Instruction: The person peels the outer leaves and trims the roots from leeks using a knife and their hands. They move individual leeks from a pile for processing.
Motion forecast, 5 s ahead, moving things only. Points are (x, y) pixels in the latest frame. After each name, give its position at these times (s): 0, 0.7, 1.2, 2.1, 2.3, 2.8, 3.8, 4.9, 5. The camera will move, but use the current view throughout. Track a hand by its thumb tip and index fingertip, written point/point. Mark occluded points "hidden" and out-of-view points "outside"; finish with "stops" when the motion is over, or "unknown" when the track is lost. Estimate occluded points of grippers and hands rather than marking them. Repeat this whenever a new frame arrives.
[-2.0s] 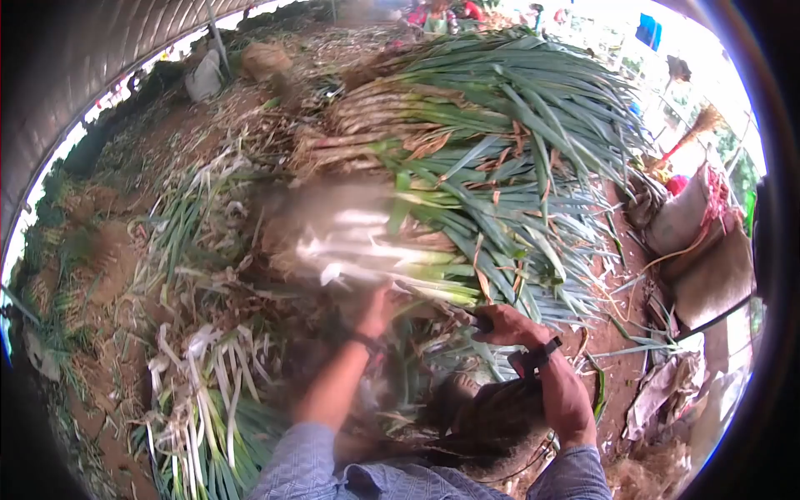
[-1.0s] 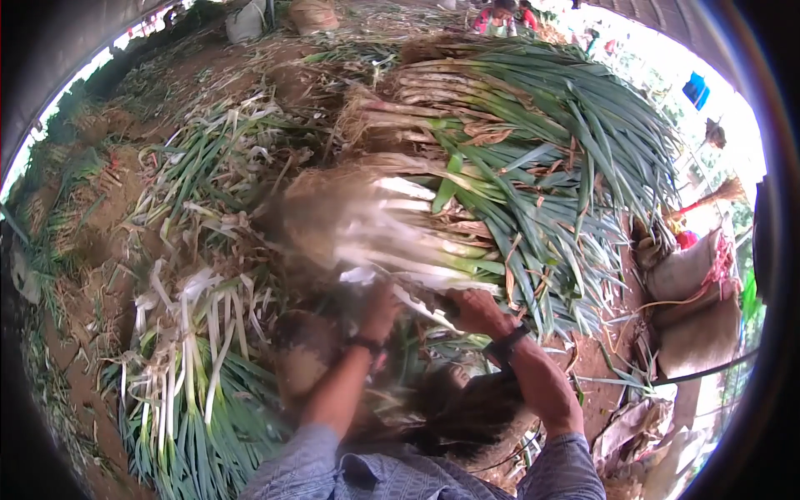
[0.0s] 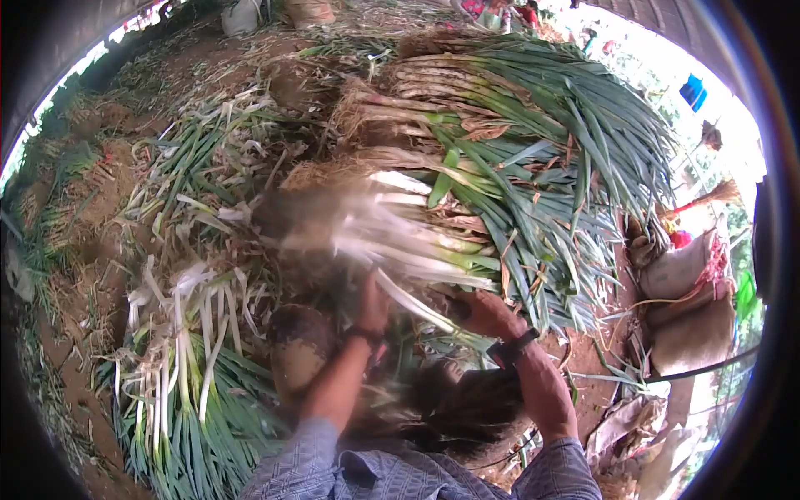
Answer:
knife-like peeling tool with dark handle: (450, 304) (505, 306) (468, 295) (507, 302) (509, 302) (482, 295) (444, 258) (433, 279) (431, 279)
small bunch of leeks: (435, 319) (439, 318) (430, 316) (416, 253) (385, 227) (245, 179) (376, 264) (367, 257) (367, 257)
left hand: (375, 269)/(387, 266) (384, 248)/(389, 248) (379, 248)/(387, 249) (371, 208)/(368, 213) (319, 173)/(317, 186) (135, 83)/(162, 78) (333, 153)/(380, 174) (350, 182)/(359, 183) (349, 182)/(359, 181)
right hand: (455, 312)/(454, 302) (508, 333)/(514, 320) (476, 312)/(476, 299) (514, 329)/(519, 315) (517, 329)/(520, 318) (496, 322)/(498, 311) (453, 289)/(456, 263) (443, 297)/(442, 276) (444, 298)/(442, 276)

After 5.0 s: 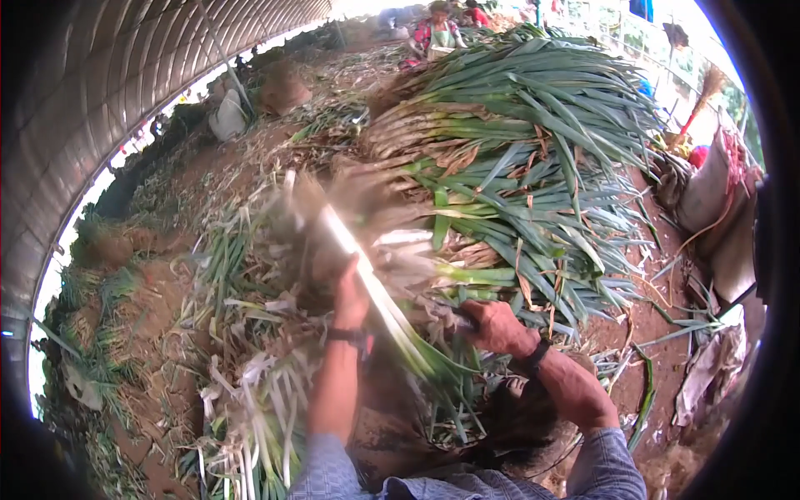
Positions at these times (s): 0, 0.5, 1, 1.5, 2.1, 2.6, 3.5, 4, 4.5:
knife-like peeling tool with dark handle: (448, 315) (449, 308) (457, 316) (461, 334) (457, 336) (475, 320) (492, 303) (524, 302) (520, 318)
small bunch of leeks: (390, 312) (394, 325) (387, 320) (379, 315) (383, 318) (287, 299) hidden hidden hidden
left hand: (353, 255)/(363, 251) (355, 251)/(368, 256) (325, 254)/(353, 273) (312, 252)/(336, 258) (309, 256)/(340, 261) (191, 228)/(218, 233) (304, 307)/(309, 310) (454, 284)/(445, 255) (459, 302)/(458, 288)
right hand: (464, 327)/(456, 309) (467, 320)/(459, 304) (473, 331)/(465, 311) (479, 348)/(468, 327) (477, 347)/(468, 327) (487, 331)/(485, 318) (507, 322)/(506, 307) (535, 325)/(538, 313) (536, 336)/(537, 325)

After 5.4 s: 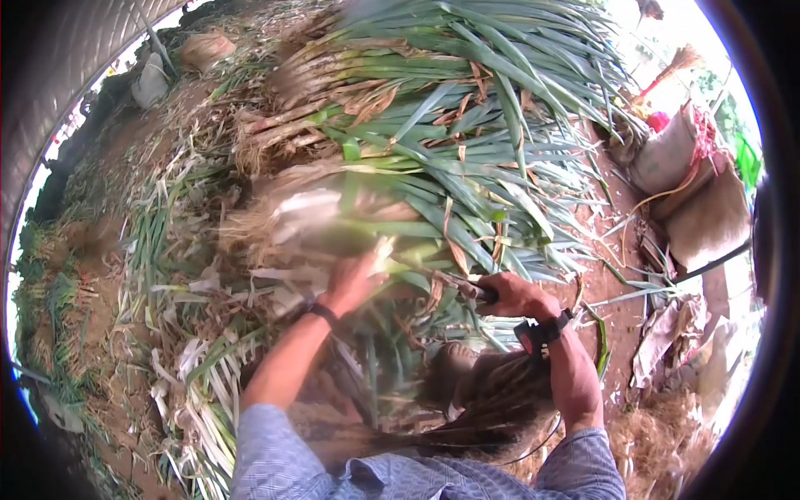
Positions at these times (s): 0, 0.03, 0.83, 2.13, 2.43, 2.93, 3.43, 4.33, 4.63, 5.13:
knife-like peeling tool with dark handle: (464, 286) (463, 286) (464, 272) (389, 297) (370, 316) (348, 326) (347, 303) (420, 285) (361, 303) (342, 290)
leek with long white stalk: (402, 266) (401, 266) (386, 253) (370, 262) (379, 269) (376, 266) (341, 275) (246, 276) (241, 289) (242, 277)
left hand: (374, 269)/(371, 264) (377, 271)/(375, 265) (134, 220)/(140, 224) (332, 267)/(335, 268) (342, 277)/(345, 276) (345, 279)/(344, 275) (311, 287)/(307, 278) (172, 287)/(184, 278) (145, 280)/(170, 252) (157, 272)/(178, 245)
right hand: (480, 311)/(482, 297) (478, 310)/(481, 297) (474, 298)/(475, 285) (409, 309)/(404, 291) (390, 321)/(378, 308) (361, 332)/(359, 324) (361, 325)/(377, 309) (430, 302)/(442, 288) (381, 319)/(384, 297) (366, 301)/(370, 282)

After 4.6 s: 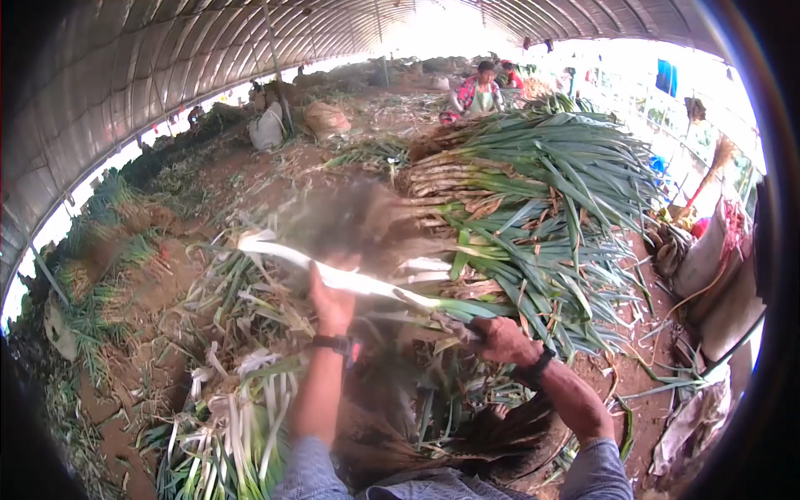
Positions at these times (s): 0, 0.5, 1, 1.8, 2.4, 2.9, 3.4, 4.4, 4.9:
knife-like peeling tool with dark handle: (459, 330) (447, 320) (444, 322) (423, 299) (404, 303) (455, 319) (469, 332) (523, 335) (513, 334)
leek with long white stalk: (390, 291) (385, 289) (400, 289) (379, 282) (370, 280) (399, 304) (394, 302) (160, 312) hidden
left hand: (307, 263)/(336, 254) (311, 265)/(335, 254) (339, 263)/(350, 249) (358, 259)/(381, 254) (352, 271)/(380, 266) (336, 273)/(355, 268) (369, 301)/(385, 295) (139, 266)/(144, 273) (358, 322)/(364, 322)
right hand: (470, 342)/(475, 329) (462, 331)/(467, 319) (456, 333)/(461, 321) (438, 310)/(429, 287) (413, 321)/(413, 294) (463, 335)/(474, 326) (474, 350)/(489, 343) (529, 352)/(528, 343) (517, 350)/(521, 342)

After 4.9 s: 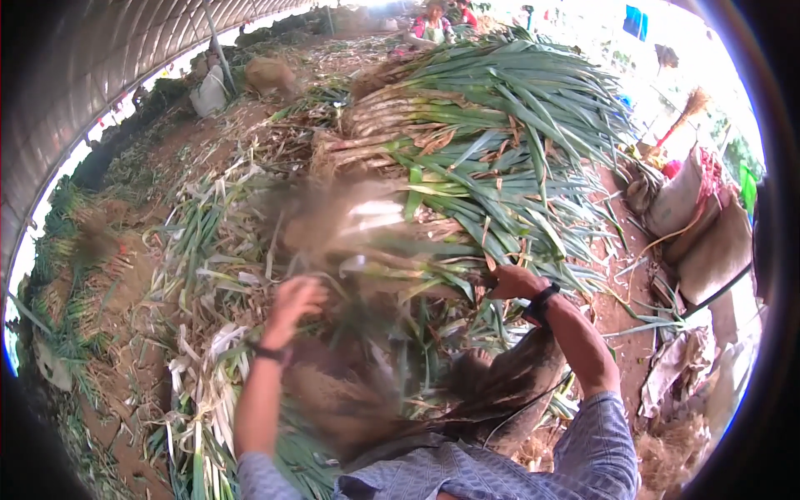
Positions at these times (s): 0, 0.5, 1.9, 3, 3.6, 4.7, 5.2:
knife-like peeling tool with dark handle: (481, 278) (470, 282) (504, 297) (504, 297) (464, 284) (466, 276) (470, 280)
slender leek: (406, 274) (406, 274) (396, 278) (418, 276) (416, 279) (428, 277) (431, 281)
left hand: (309, 284)/(316, 283) (384, 274)/(385, 271) (359, 273)/(369, 269) (405, 273)/(408, 265) (407, 275)/(419, 273) (380, 249)/(374, 241) (385, 265)/(384, 265)
right hand: (487, 295)/(491, 285) (479, 294)/(484, 285) (522, 312)/(520, 303) (518, 309)/(518, 301) (476, 294)/(475, 281) (473, 292)/(476, 282) (475, 298)/(478, 286)

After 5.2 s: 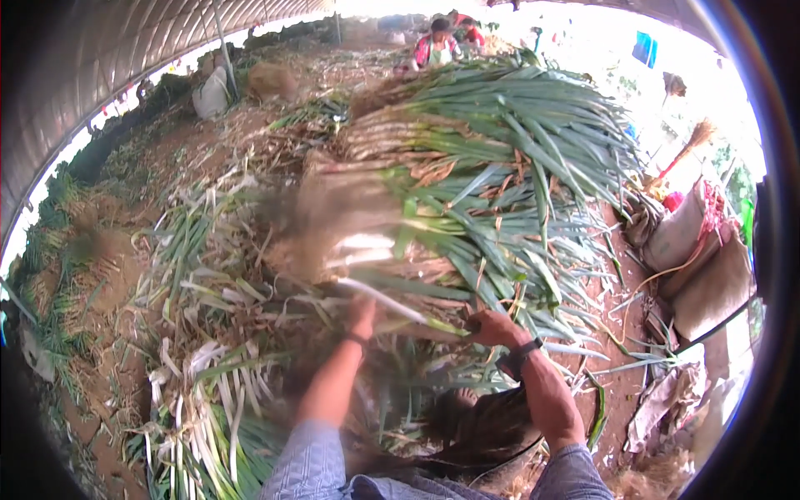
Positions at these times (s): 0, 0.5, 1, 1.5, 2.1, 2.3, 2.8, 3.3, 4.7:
knife-like peeling tool with dark handle: (460, 321) (443, 316) (407, 308) (402, 309) (459, 315) (478, 309) (474, 309) (464, 305) (489, 297)
slender leek: (419, 317) (410, 299) (387, 289) (384, 288) (367, 305) (364, 325) (190, 281) hidden hidden
left hand: (372, 297)/(371, 297) (389, 287)/(391, 287) (383, 294)/(386, 291) (387, 294)/(389, 293) (297, 265)/(306, 263) (318, 286)/(322, 290) (139, 211)/(147, 234) (191, 318)/(189, 317) (412, 276)/(405, 242)
right hand: (464, 341)/(467, 327) (455, 333)/(456, 318) (417, 320)/(415, 305) (418, 317)/(412, 300) (464, 332)/(469, 323) (481, 323)/(489, 322) (477, 329)/(480, 320) (472, 330)/(476, 320) (496, 325)/(500, 319)

